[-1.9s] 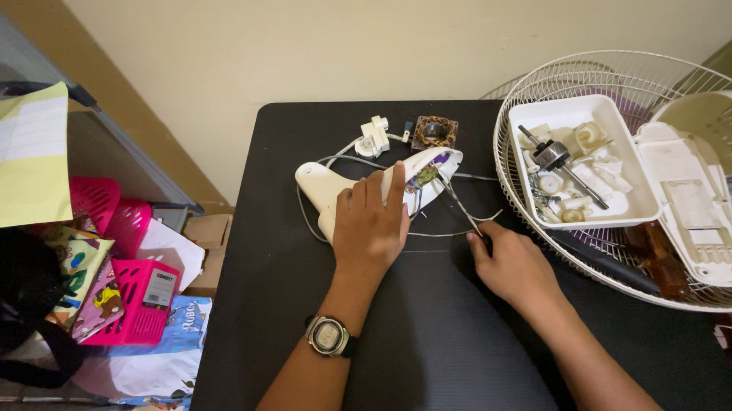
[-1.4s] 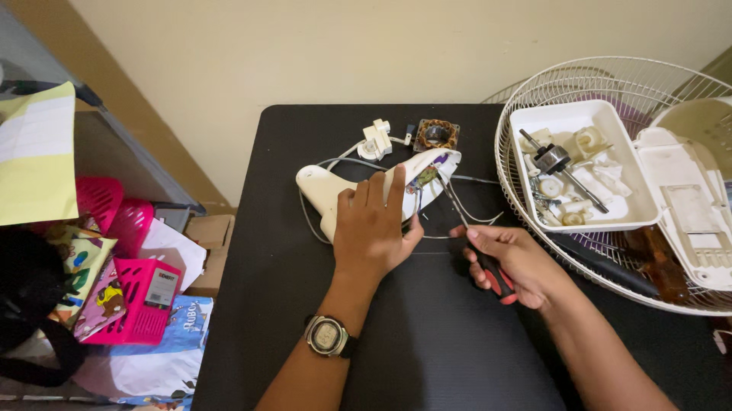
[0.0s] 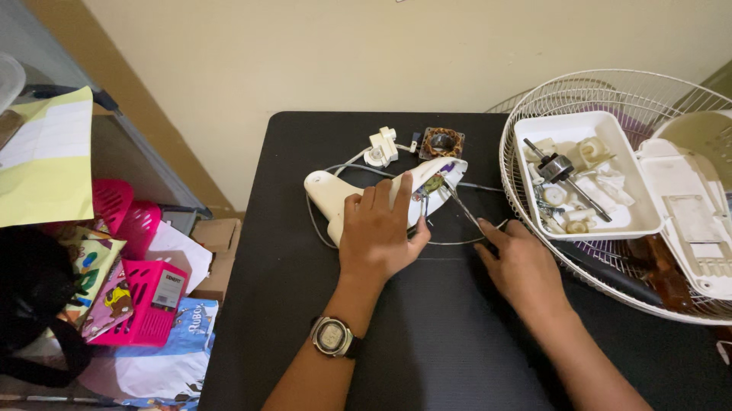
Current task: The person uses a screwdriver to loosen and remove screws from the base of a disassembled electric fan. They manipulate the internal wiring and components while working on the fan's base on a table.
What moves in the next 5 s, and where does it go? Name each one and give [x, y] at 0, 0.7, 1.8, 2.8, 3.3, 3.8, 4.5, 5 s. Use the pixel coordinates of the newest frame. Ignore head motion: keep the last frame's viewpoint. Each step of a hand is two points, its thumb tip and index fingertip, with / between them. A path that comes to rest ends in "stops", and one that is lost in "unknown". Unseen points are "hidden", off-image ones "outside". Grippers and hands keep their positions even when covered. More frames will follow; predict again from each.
red and black screwdriver: [487, 240] [487, 235] [481, 246] [480, 255] [481, 257] [488, 264] [485, 251] [489, 249]
right hand: [477, 248]/[482, 218] [487, 242]/[485, 214] [467, 234]/[476, 241] [464, 234]/[458, 237] [466, 235]/[470, 234] [467, 217]/[460, 234] [463, 205]/[457, 219] [458, 207]/[465, 212]

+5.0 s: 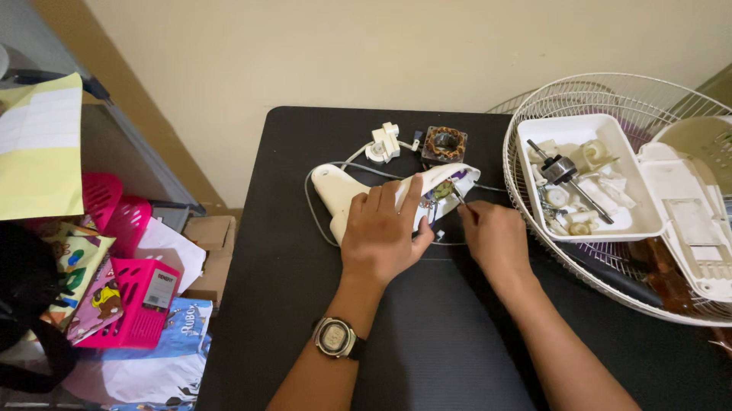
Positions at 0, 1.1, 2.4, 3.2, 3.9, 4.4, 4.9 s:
red and black screwdriver: [494, 251] [505, 259] [525, 279] [525, 279] [527, 277] [517, 271] [520, 252]
white plastic fan base housing: [388, 202] [395, 205] [396, 206] [397, 207] [401, 208] [407, 209] [406, 205]
left hand: [425, 219]/[417, 175] [423, 218]/[421, 180] [416, 216]/[423, 181] [410, 212]/[425, 179] [415, 211]/[425, 177] [439, 222]/[463, 191] [441, 222]/[462, 190]
right hand: [462, 209]/[468, 214] [458, 211]/[470, 216] [460, 202]/[462, 195] [464, 202]/[466, 194] [496, 269]/[507, 257] [498, 259]/[498, 247] [506, 236]/[508, 228]

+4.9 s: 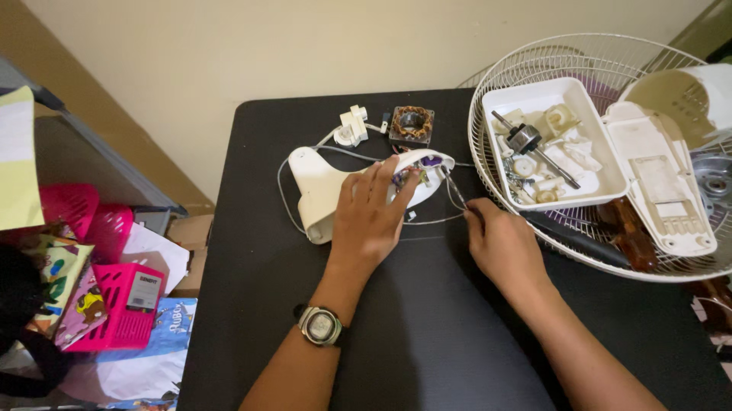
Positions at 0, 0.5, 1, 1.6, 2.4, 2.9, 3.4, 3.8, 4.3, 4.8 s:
red and black screwdriver: [482, 228] [475, 239] [465, 239] [463, 239] [460, 247] [454, 242] [457, 234] [462, 223] stops
white plastic fan base housing: [363, 191] [364, 192] [357, 192] [357, 192] [355, 194] [347, 196] stops
left hand: [401, 205]/[415, 170] [405, 202]/[424, 163] [399, 189]/[419, 161] [391, 181]/[420, 160] [388, 188]/[414, 163] [385, 186]/[407, 159] [383, 185]/[402, 156] stops
right hand: [468, 213]/[471, 205] [462, 225]/[462, 218] [456, 229]/[457, 222] [452, 229]/[449, 226] [447, 224]/[441, 229] [435, 218]/[440, 215] [439, 208]/[436, 217] [441, 206]/[454, 208] [432, 203]/[442, 202] [439, 194]/[439, 193]

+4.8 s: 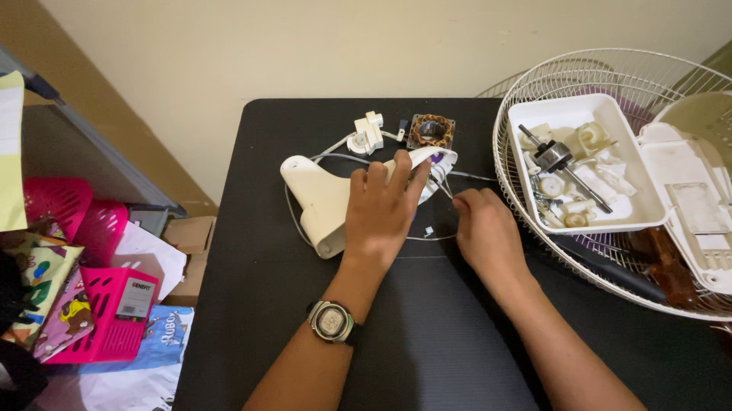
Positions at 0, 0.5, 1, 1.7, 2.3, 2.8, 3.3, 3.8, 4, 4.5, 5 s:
red and black screwdriver: [482, 231] [482, 232] [483, 234] [478, 231] [477, 232] [477, 232] [477, 230] [480, 223] [482, 219] [488, 226] [499, 240]
right hand: [460, 202]/[459, 201] [451, 208]/[458, 200] [458, 206]/[459, 200] [451, 202]/[454, 197] [450, 203]/[454, 197] [450, 204]/[454, 196] [447, 199]/[449, 191] [442, 203]/[450, 198] [445, 198]/[454, 196] [444, 194]/[450, 188] [460, 203]/[465, 194]

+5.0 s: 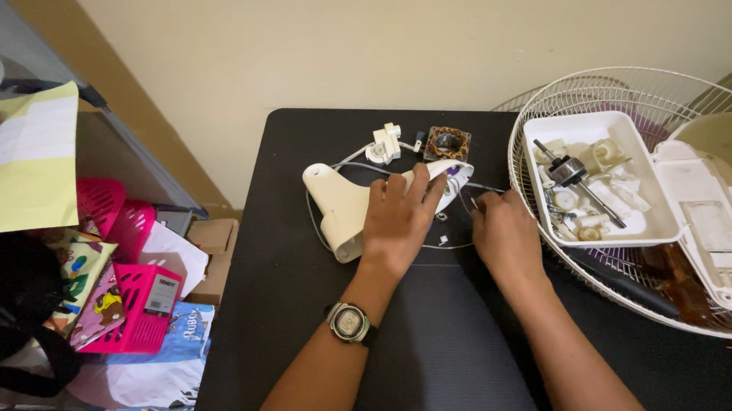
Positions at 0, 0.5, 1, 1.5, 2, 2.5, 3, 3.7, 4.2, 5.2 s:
red and black screwdriver: [516, 251] [525, 260] [525, 260] [525, 260] [525, 260] [540, 275] [540, 274] [504, 261] [505, 258] [507, 253]
left hand: [422, 200]/[440, 173] [423, 202]/[439, 174] [425, 202]/[437, 176] [431, 197]/[431, 182] [427, 199]/[433, 182] [441, 209]/[442, 182] [438, 196]/[434, 190] [440, 199]/[440, 183] [438, 200]/[437, 183] [438, 195]/[442, 178]
right hand: [477, 214]/[482, 205] [458, 199]/[462, 187] [448, 188]/[448, 195] [452, 190]/[453, 193] [453, 196]/[458, 193] [503, 261]/[517, 248] [533, 272]/[521, 231] [500, 260]/[488, 226] stops

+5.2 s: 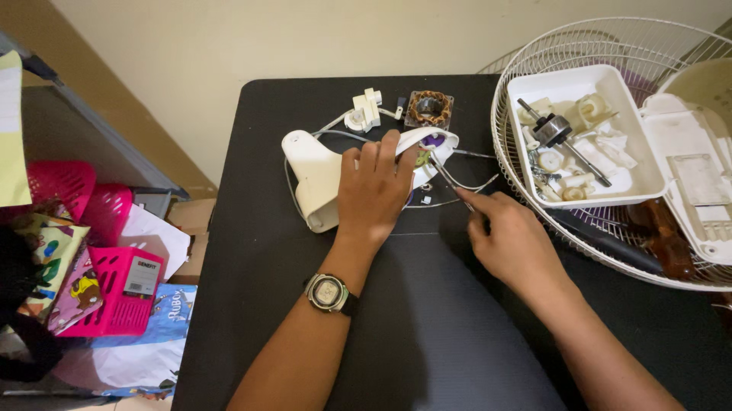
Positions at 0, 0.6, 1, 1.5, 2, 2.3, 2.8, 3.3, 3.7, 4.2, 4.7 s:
red and black screwdriver: [479, 217] [489, 212] [486, 204] [473, 214] [462, 216] [458, 218] [464, 211] [464, 210] [463, 208] [463, 218] [465, 215]
left hand: [408, 161]/[411, 142] [400, 160]/[412, 142] [401, 158]/[410, 142] [400, 158]/[409, 141] [401, 158]/[409, 142] [401, 158]/[410, 141] [398, 165]/[409, 142] [403, 161]/[409, 139] [413, 153]/[410, 136] [418, 145]/[423, 128] [419, 143]/[421, 133]
right hand: [473, 222]/[461, 189] [475, 209]/[472, 198] [481, 197]/[476, 194] [461, 199]/[462, 193] [448, 193]/[448, 203] [441, 193]/[448, 202] [446, 180]/[440, 190] [439, 184]/[449, 189] [442, 179]/[440, 185] [438, 181]/[437, 190] [441, 179]/[434, 185]

